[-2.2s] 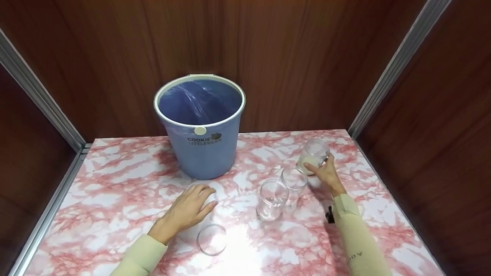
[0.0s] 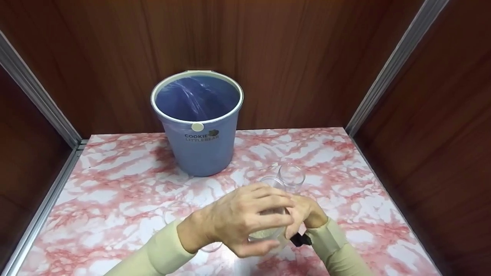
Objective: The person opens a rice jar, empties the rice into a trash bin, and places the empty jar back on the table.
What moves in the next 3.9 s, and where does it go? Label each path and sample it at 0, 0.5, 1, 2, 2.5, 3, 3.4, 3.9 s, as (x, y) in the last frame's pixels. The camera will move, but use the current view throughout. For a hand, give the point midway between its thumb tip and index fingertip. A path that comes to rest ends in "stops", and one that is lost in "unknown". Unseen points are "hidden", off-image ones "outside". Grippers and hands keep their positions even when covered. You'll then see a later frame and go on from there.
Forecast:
clear plastic rice jar: (266, 228) (254, 197) (262, 234) (255, 229) (253, 202) (270, 158) (261, 126) hidden
clear round jar lid: (266, 217) (249, 190) (257, 219) (248, 217) (212, 195) (172, 194) (155, 197) hidden
left hand: (289, 230) (275, 191) (278, 219) (272, 221) (237, 187) (192, 182) (173, 187) unknown
right hand: (271, 221) (252, 193) (261, 225) (257, 223) (256, 198) (272, 154) (261, 121) unknown

